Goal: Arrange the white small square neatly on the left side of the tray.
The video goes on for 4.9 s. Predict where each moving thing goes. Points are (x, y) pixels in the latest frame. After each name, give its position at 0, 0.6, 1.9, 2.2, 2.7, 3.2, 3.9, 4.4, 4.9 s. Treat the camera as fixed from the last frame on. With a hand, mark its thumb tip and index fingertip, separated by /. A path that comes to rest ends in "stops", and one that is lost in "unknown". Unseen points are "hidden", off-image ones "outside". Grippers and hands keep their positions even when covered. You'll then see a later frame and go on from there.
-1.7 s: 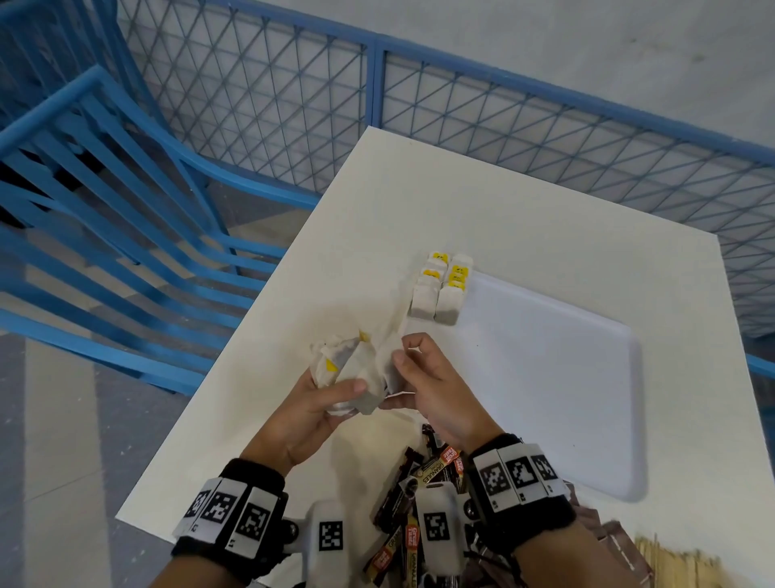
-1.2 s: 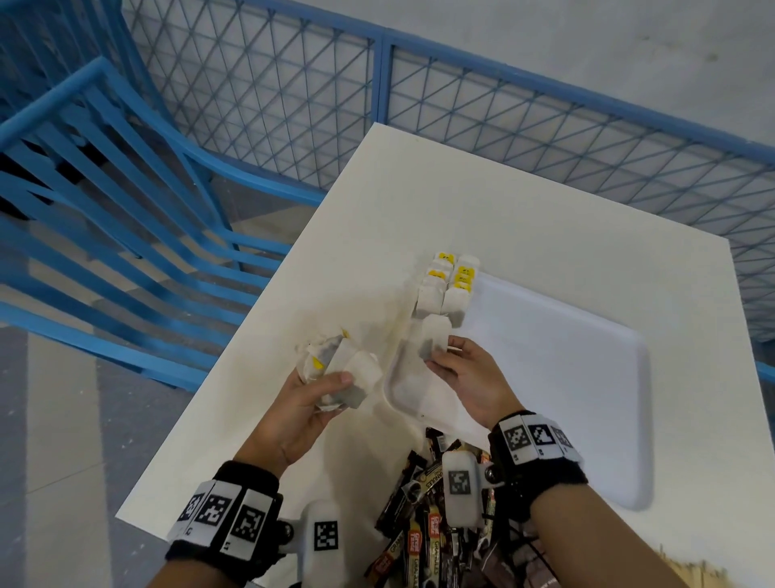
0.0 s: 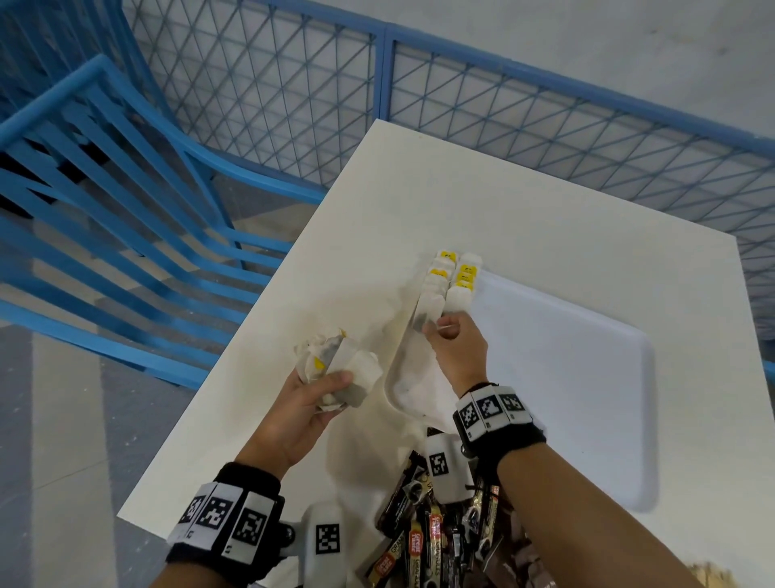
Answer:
bunch of white tea bags: (338, 367) (347, 368) (348, 370) (350, 371) (357, 368) (345, 373) (338, 373) (348, 372) (365, 379)
white tea bag: hidden (398, 370) (458, 319) stops
white tea bag: hidden hidden hidden hidden (387, 378) (426, 350) (427, 325) (428, 324) (434, 325)
left hand: (350, 376)/(353, 341) (371, 371)/(373, 343) (368, 372)/(370, 344) (371, 374)/(372, 345) (390, 366)/(387, 342) (361, 362)/(370, 348) (351, 361)/(360, 349) (361, 358)/(371, 348) (377, 358)/(397, 356)
right hand: (426, 321)/(438, 323) (402, 366)/(405, 371) (451, 334)/(469, 328) (455, 332)/(474, 324) (390, 358)/(388, 365) (428, 353)/(429, 350) (429, 325)/(433, 335) (435, 318)/(445, 316) (390, 373)/(387, 354)

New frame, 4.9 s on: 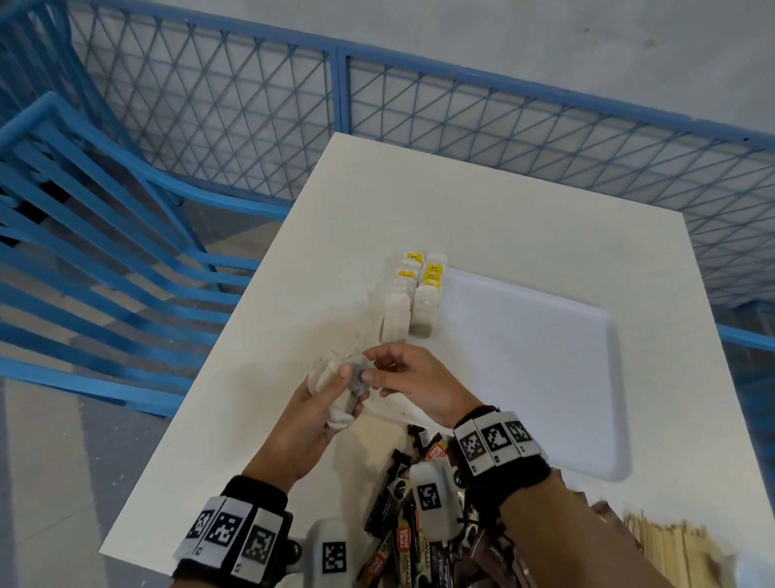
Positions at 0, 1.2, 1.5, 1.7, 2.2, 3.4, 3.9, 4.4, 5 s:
bunch of white tea bags: (337, 383) (329, 372) (327, 367) (320, 366) (316, 376) (318, 402) (316, 399) (333, 389) (350, 394)
white tea bag: (360, 373) (374, 399) (372, 389) (398, 362) (422, 327) stops
left hand: (346, 362)/(367, 358) (360, 385)/(348, 359) (357, 378)/(345, 352) (351, 377)/(340, 356) (333, 367)/(338, 357) (333, 382)/(344, 375) (330, 377)/(339, 367) (350, 371)/(355, 361) (381, 388)/(383, 378)
right hand: (362, 375)/(359, 357) (368, 401)/(380, 376) (375, 386)/(380, 388) (402, 363)/(405, 368) (419, 328)/(431, 329) (399, 353)/(409, 352) (392, 340)/(403, 338) (372, 349)/(375, 365) (385, 396)/(386, 393)

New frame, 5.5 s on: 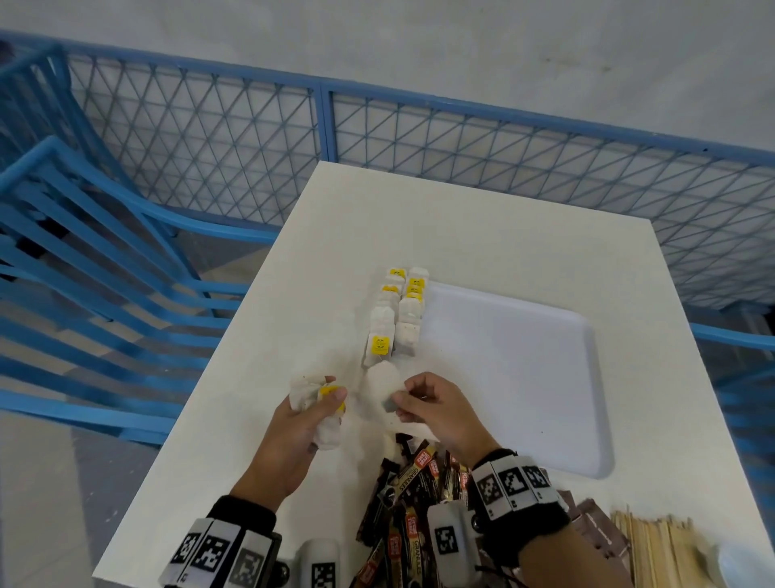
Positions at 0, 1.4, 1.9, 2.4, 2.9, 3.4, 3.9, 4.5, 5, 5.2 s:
bunch of white tea bags: (317, 404) (323, 403) (324, 410) (320, 411) (314, 413) (301, 416) (293, 417) (305, 404) (310, 411) (315, 415)
white tea bag: (384, 384) (401, 347) stops
beige tea bag with yellow tag: hidden (336, 391) (370, 388) (375, 399) (357, 395) (360, 382) (364, 373) stops
white tea bag: hidden hidden hidden hidden hidden hidden hidden (320, 407) (348, 398) (346, 396)
left hand: (348, 388)/(339, 382) (342, 381)/(351, 377) (358, 397)/(351, 381) (352, 401)/(347, 380) (345, 402)/(341, 384) (328, 400)/(325, 388) (310, 398)/(315, 386) (325, 398)/(323, 372) (336, 398)/(338, 388) (342, 402)/(344, 394)
right hand: (395, 396)/(401, 393) (344, 395)/(351, 397) (376, 388)/(372, 385) (383, 392)/(376, 388) (363, 375)/(364, 370) (370, 374)/(373, 364) (373, 354)/(370, 351) (353, 358)/(357, 363) (360, 394)/(363, 384) (359, 405)/(349, 382)

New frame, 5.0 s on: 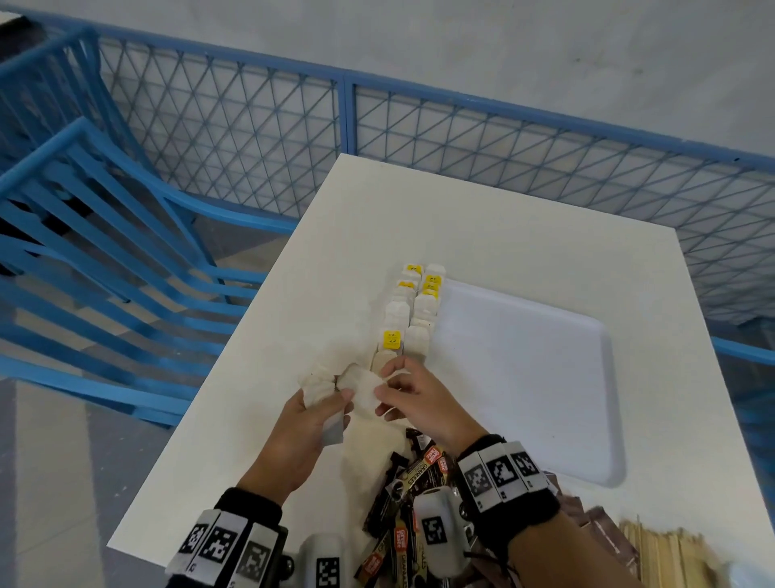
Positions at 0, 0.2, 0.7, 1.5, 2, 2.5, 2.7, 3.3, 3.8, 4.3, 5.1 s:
bunch of white tea bags: (325, 400) (329, 405) (339, 418) (339, 403) (341, 396) (339, 400) (340, 399) (347, 395) (347, 393) (323, 402) (326, 400)
white tea bag: (364, 389) (363, 387) (396, 378) (415, 348) (417, 348) (417, 348) (417, 348) hidden hidden hidden hidden
white tea bag: hidden hidden hidden hidden (363, 406) (397, 386) (411, 367) (413, 354) stops
white tea bag: hidden hidden hidden hidden hidden hidden hidden hidden (362, 405) (387, 387) (382, 377)
left hand: (351, 389)/(353, 379) (357, 394)/(358, 385) (360, 399)/(363, 392) (355, 395)/(357, 381) (368, 393)/(364, 381) (354, 403)/(361, 389) (354, 403)/(360, 388) (361, 404)/(364, 382) (375, 407)/(370, 389) (332, 399)/(343, 395) (336, 398)/(342, 400)
right hand: (374, 387)/(378, 377) (374, 397)/(365, 374) (392, 381)/(389, 372) (409, 359)/(425, 343) (361, 410)/(368, 400) (400, 393)/(407, 387) (413, 377)/(425, 370) (401, 365)/(411, 355) (362, 400)/(371, 393) (387, 383)/(393, 374) (381, 362)/(393, 332)

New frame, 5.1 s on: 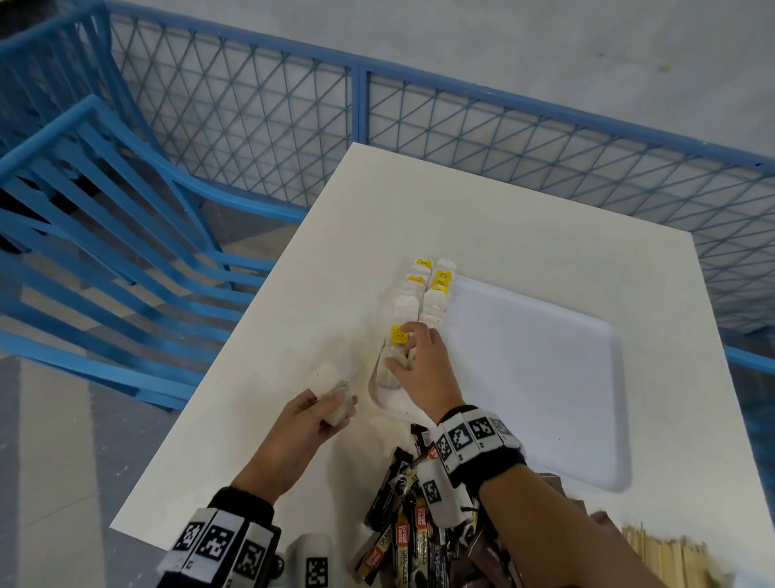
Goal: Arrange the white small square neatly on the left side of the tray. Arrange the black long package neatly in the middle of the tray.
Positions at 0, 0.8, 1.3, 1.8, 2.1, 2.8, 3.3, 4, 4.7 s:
white tea bag: hidden (365, 416) (363, 409) (394, 398) (404, 393) (401, 388) stops
bunch of long black sachets: hidden hidden hidden hidden hidden (429, 460) (427, 457) (406, 441) (399, 461)
left hand: (342, 391)/(348, 393) (370, 413)/(379, 404) (373, 409)/(367, 398) (394, 402)/(394, 389) (400, 380)/(410, 378) (436, 460)/(419, 455) (419, 445)/(414, 446) (426, 455)/(426, 469) (406, 486)/(393, 479)
right hand: (388, 356)/(401, 327) (413, 376)/(418, 378) (417, 373)/(428, 371) (437, 372)/(445, 368) (468, 391)/(471, 391) (470, 465)/(490, 473) (462, 466)/(485, 486) (430, 455)/(419, 451) (422, 450)/(442, 449)

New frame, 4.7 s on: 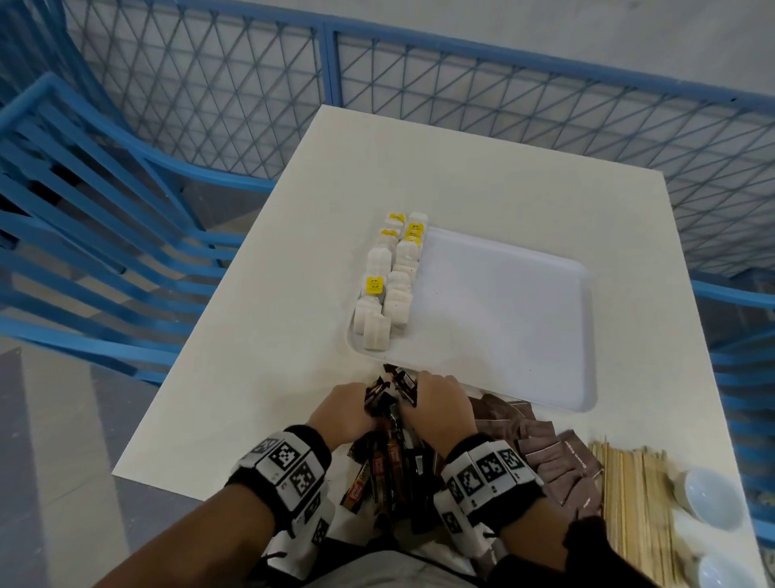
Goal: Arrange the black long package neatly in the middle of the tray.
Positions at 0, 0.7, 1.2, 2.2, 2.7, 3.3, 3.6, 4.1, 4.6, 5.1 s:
bunch of long black sachets: (379, 399) (361, 381) (363, 351) (369, 369) (327, 354) (327, 353) (355, 342) (319, 326) (348, 310) (359, 293)
small bunch of long black sachets: (404, 386) (428, 343) (374, 361) hidden hidden hidden hidden hidden hidden hidden
long black sachet: hidden hidden hidden hidden (402, 397) (409, 382) (398, 362) (391, 328) (400, 314) (419, 309)
left hand: (386, 420)/(374, 415) (366, 371)/(372, 371) (386, 326)/(390, 332) (396, 373)/(404, 362) (345, 343)/(351, 340) (341, 334)/(348, 340) (374, 328)/(387, 325) (347, 333)/(349, 321) (376, 312)/(383, 307) (380, 311)/(380, 295)
right hand: (398, 386)/(419, 386) (427, 346)/(423, 350) (368, 337)/(351, 343) (415, 308)/(372, 315) (385, 410)/(412, 383) (405, 363)/(410, 353) (379, 333)/(388, 320) (396, 309)/(397, 306) (421, 320)/(417, 311) (440, 308)/(441, 291)

